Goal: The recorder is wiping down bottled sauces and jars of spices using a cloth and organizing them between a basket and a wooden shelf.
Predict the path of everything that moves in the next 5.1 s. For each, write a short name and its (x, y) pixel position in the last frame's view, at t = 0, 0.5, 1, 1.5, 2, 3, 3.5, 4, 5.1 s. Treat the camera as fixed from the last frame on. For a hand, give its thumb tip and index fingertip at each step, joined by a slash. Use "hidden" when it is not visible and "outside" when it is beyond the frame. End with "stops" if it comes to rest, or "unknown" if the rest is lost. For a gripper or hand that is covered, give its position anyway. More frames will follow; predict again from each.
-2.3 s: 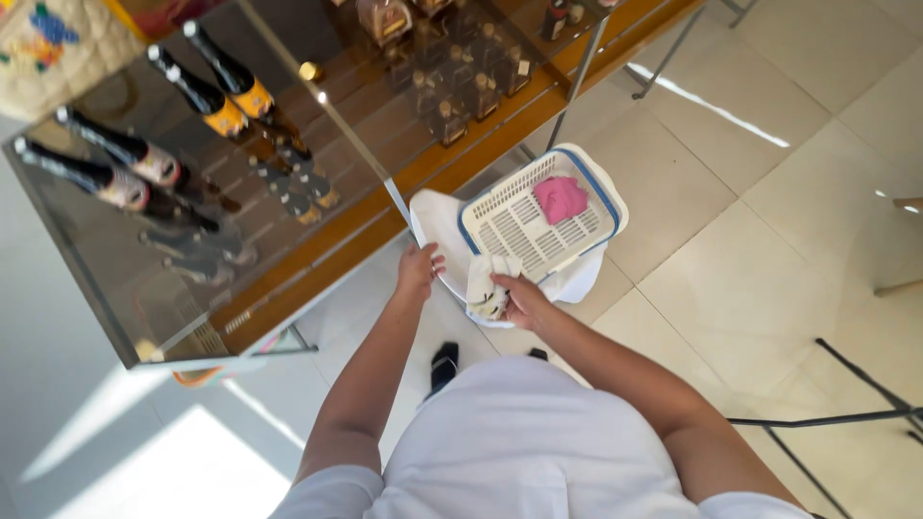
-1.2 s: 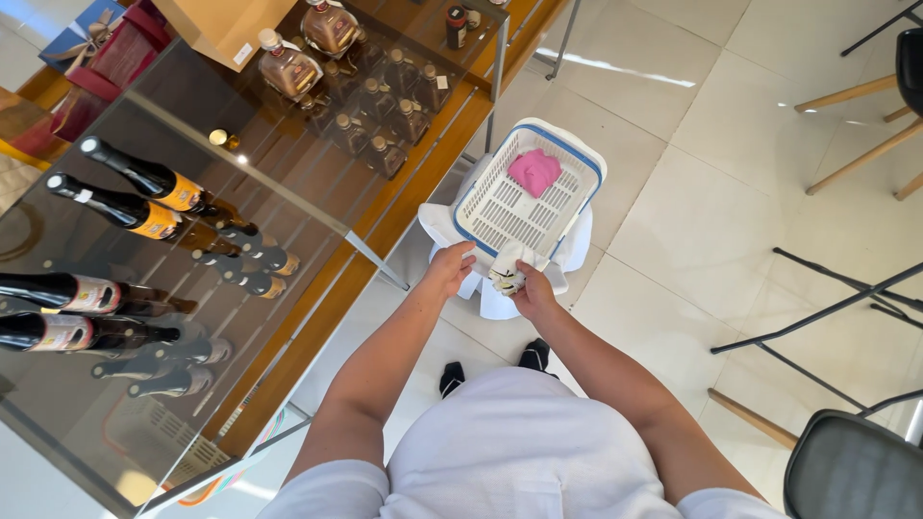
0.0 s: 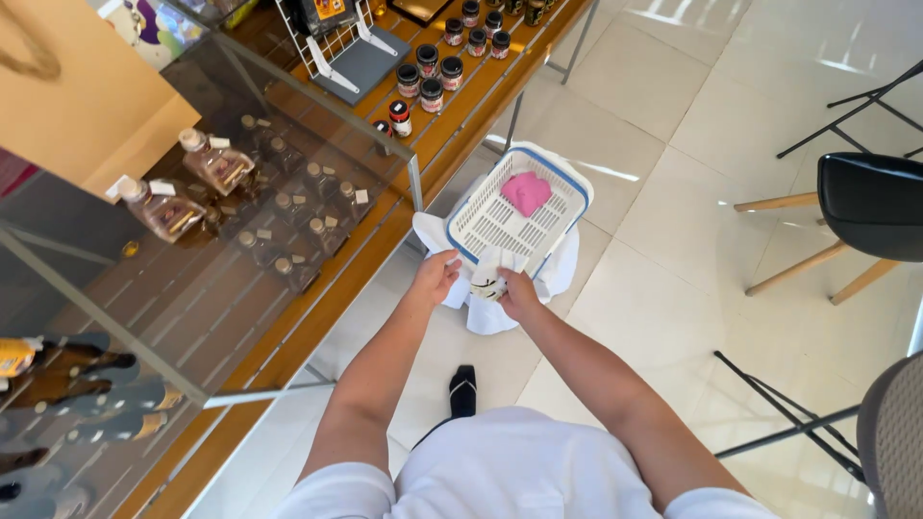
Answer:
white patterned cloth: (490, 277) (519, 255) (666, 232) (917, 180) outside outside outside (728, 5) (561, 90)
left hand: (460, 248)/(443, 250) (496, 238)/(493, 224) (628, 206)/(634, 194) (746, 176)/(755, 164) (798, 103)/(802, 97) outside/(731, 7) (708, 57)/(695, 70) (637, 112)/(627, 121) (541, 140)/(533, 145)
right hand: (501, 265)/(510, 260) (526, 248)/(528, 247) (637, 229)/(633, 225) (789, 193)/(768, 195) (868, 74)/(825, 101) outside (678, 38)/(674, 35) (637, 62)/(630, 64) (546, 116)/(544, 114)

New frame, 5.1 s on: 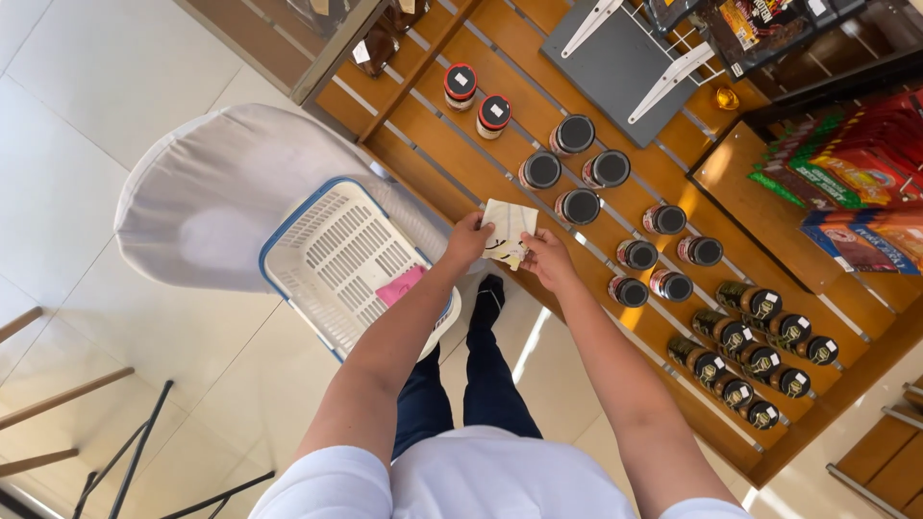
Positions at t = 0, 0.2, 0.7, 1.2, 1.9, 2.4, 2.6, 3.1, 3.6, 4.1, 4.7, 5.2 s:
white patterned cloth: (508, 232) (508, 224) (524, 170) stops
red-lidded sauce jar: (493, 117) (493, 117) (493, 117) (470, 138) (353, 209) (339, 222) (342, 221) stops
red-lidded sauce jar: (460, 87) (460, 87) (460, 87) (460, 87) (460, 87) (460, 87) (460, 87) (460, 87) (465, 77) (475, 86) (387, 192) (323, 254)
left hand: (492, 226)/(491, 218) (489, 223)/(490, 205) (466, 176)/(463, 154) (457, 173)/(459, 126) (341, 237)/(341, 200) (336, 250)/(330, 214) (336, 241)/(330, 210) (418, 166)/(422, 136) (452, 87)/(447, 90) (448, 67)/(460, 89) (340, 185)/(371, 185) (287, 241)/(314, 251)
right hand: (521, 232)/(526, 230) (520, 229)/(526, 229) (498, 176)/(508, 154) (457, 154)/(475, 120) (339, 234)/(354, 189) (342, 236)/(343, 198) (357, 234)/(350, 195) (479, 138)/(491, 111) (469, 102)/(489, 59) (461, 106)/(483, 70) (378, 215)/(395, 169) (325, 270)/(333, 233)

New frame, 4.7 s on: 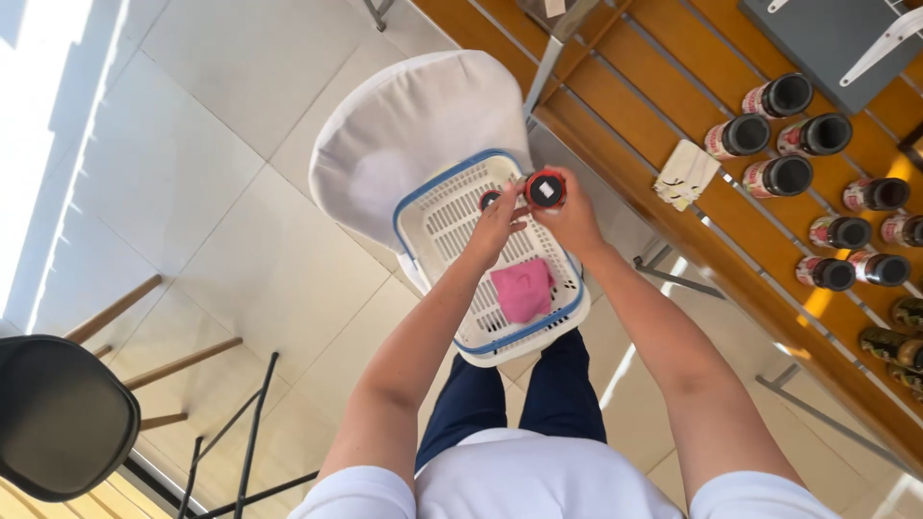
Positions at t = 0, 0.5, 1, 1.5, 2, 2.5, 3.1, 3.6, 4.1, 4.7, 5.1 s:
pink cloth: (522, 290) (522, 290) (522, 290) (505, 278) (516, 260) (599, 242) (611, 169) (608, 131) (590, 113) (618, 171) (619, 125)
red-lidded sauce jar: (544, 190) (454, 250) (462, 228) (473, 267) stops
left hand: (511, 182)/(526, 183) (438, 234)/(450, 245) (449, 222)/(451, 230) (457, 232)/(444, 228) (499, 264)/(482, 241) (577, 238)/(574, 237) (579, 162)/(575, 155) (611, 155)/(621, 138) (584, 160)/(575, 119) (608, 207)/(611, 181) (611, 160)/(616, 134)
right hand: (529, 212)/(551, 168) (460, 264)/(469, 228) (470, 247)/(468, 207) (512, 272)/(515, 251) (517, 263)/(535, 252) (603, 243)/(612, 237) (612, 178)/(620, 172) (625, 157)/(629, 147) (595, 135)/(602, 120) (626, 193)/(632, 185) (617, 154)/(624, 148)

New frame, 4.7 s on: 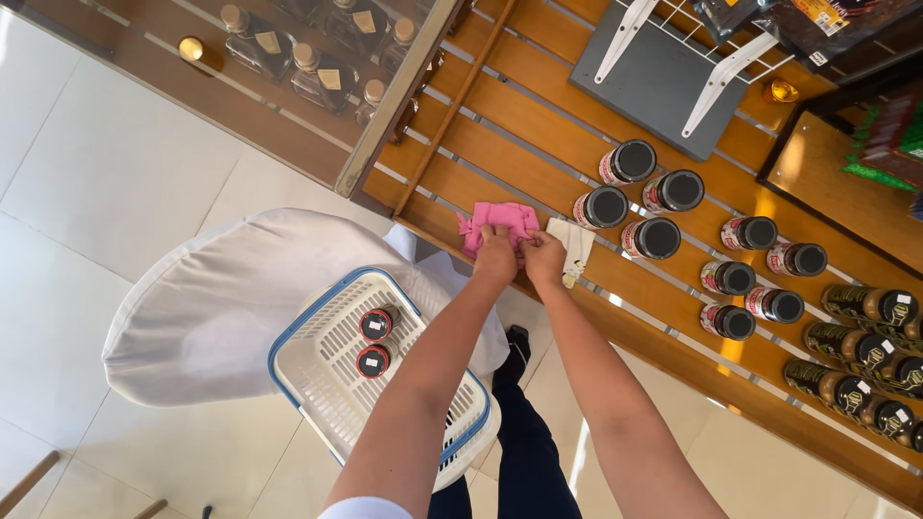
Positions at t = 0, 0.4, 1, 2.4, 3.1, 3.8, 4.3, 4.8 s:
white patterned cloth: (573, 249) (573, 249) (573, 249) (573, 249) (573, 249) (573, 249) (573, 249) (611, 269)
pink cloth: (499, 226) (484, 185) (544, 192) (531, 134) (551, 61) (591, 143) (556, 194) (473, 192)
left hand: (503, 260)/(501, 233) (490, 217)/(490, 188) (546, 227)/(551, 209) (545, 175)/(550, 154) (560, 81)/(573, 43) (589, 177)/(612, 158) (547, 240)/(576, 225) (473, 224)/(485, 216)
right hand: (519, 243)/(525, 233) (500, 205)/(507, 198) (538, 214)/(553, 201) (547, 167)/(548, 144) (571, 150)/(579, 126) (565, 214)/(593, 191) (545, 270)/(562, 241) (577, 291)/(577, 268)

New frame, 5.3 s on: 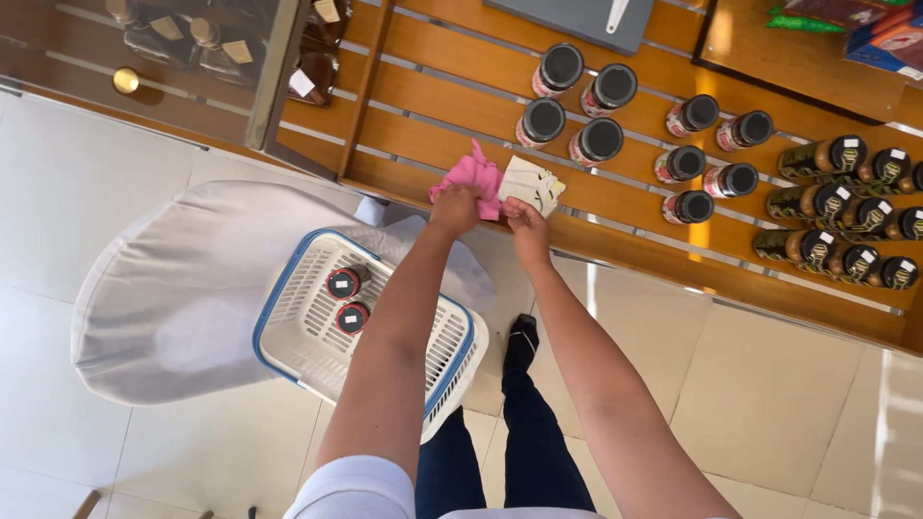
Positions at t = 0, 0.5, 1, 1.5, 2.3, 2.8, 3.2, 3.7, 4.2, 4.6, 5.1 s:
white patterned cloth: (529, 186) (556, 212) (553, 213) (545, 264) (370, 370) (291, 374) (269, 366) (308, 450) outside outside outside
pink cloth: (469, 183) (566, 197) (607, 239) stops
red-lidded sauce jar: (353, 317) (353, 317) (353, 317) (353, 317) (353, 317) (346, 313) (342, 320) (379, 376) (458, 453) (527, 461) (663, 448)
left hand: (472, 205)/(484, 203) (562, 224)/(577, 213) (557, 236)/(554, 219) (533, 269)/(545, 263) (364, 403)/(354, 393) (283, 374)/(284, 372) (276, 386)/(268, 373) (335, 485)/(319, 475) outside outside outside
right hand: (510, 216)/(507, 197) (601, 251)/(608, 229) (623, 280)/(630, 258) (572, 276)/(578, 251) (373, 325)/(377, 317) (341, 342)/(337, 304) (323, 347)/(318, 309) (332, 434)/(337, 399) outside/(426, 510) outside/(524, 514) outside/(712, 493)

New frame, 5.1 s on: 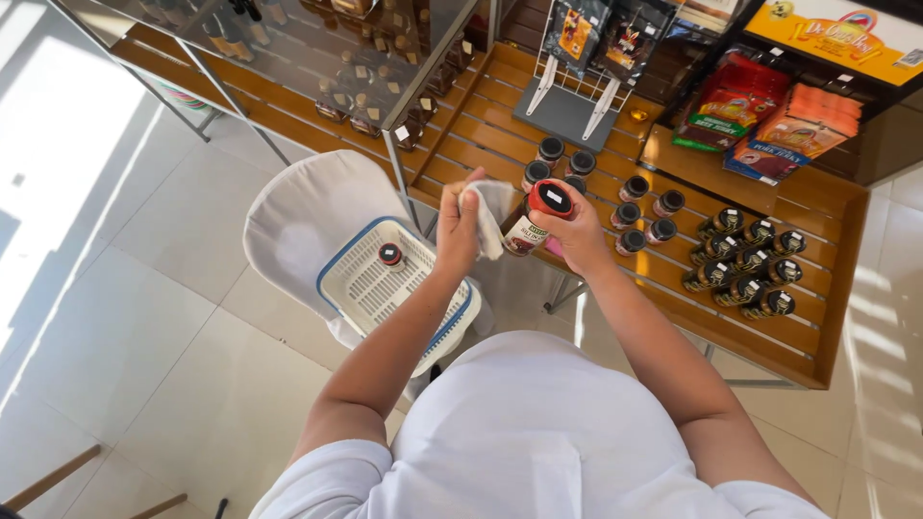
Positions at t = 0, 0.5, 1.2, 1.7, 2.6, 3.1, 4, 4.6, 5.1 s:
white patterned cloth: (489, 215) (589, 219) (577, 228) (496, 230) (491, 208) (492, 206) (495, 205) (520, 177) (514, 182)
red-lidded sauce jar: (539, 215) (604, 199) (587, 202) (532, 201) (530, 184) (532, 183) (538, 183) (558, 166) (558, 168)
left hand: (472, 192)/(477, 193) (592, 227)/(589, 187) (577, 206)/(580, 182) (485, 197)/(500, 199) (493, 183)/(499, 178) (503, 190)/(505, 177) (506, 195)/(506, 176) (538, 215)/(541, 172) (522, 172)/(525, 136)
right hand: (522, 217)/(541, 177) (593, 197)/(608, 174) (582, 203)/(589, 175) (525, 197)/(537, 158) (522, 181)/(545, 147) (522, 193)/(552, 147) (529, 192)/(557, 147) (547, 169)/(573, 139) (540, 171)/(573, 129)

